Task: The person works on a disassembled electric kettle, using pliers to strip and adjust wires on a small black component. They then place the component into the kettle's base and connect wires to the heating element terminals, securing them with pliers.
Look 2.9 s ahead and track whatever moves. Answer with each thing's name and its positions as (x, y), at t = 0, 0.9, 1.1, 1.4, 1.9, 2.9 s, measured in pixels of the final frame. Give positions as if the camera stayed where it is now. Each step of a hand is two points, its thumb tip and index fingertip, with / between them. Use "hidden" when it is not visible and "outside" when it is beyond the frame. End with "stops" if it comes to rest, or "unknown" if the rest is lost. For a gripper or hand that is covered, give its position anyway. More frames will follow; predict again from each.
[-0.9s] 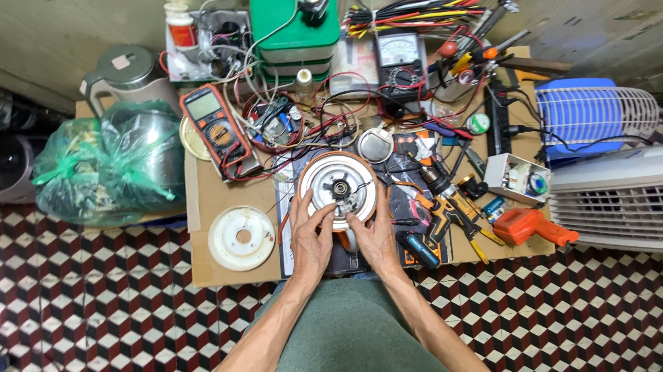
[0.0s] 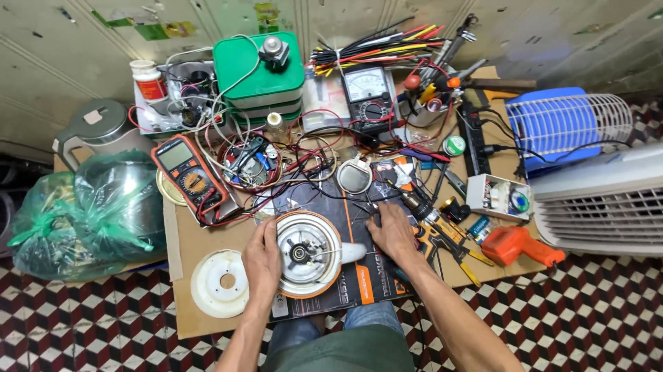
white electric kettle with orange rim: (306, 253) (297, 255) (294, 252) stops
orange-handled pliers: (379, 215) (385, 237) (356, 283) (344, 277) (337, 271) (328, 277)
left hand: (271, 224)/(273, 217) (327, 288)/(276, 240) (329, 289)/(273, 235) (327, 288)/(270, 237) (296, 263)/(286, 242) (295, 260)/(284, 240)
right hand: (367, 223)/(379, 203) (383, 241)/(372, 237) (355, 282)/(352, 293) (342, 279)/(343, 293) (338, 271)/(340, 289) (332, 274)/(328, 292)

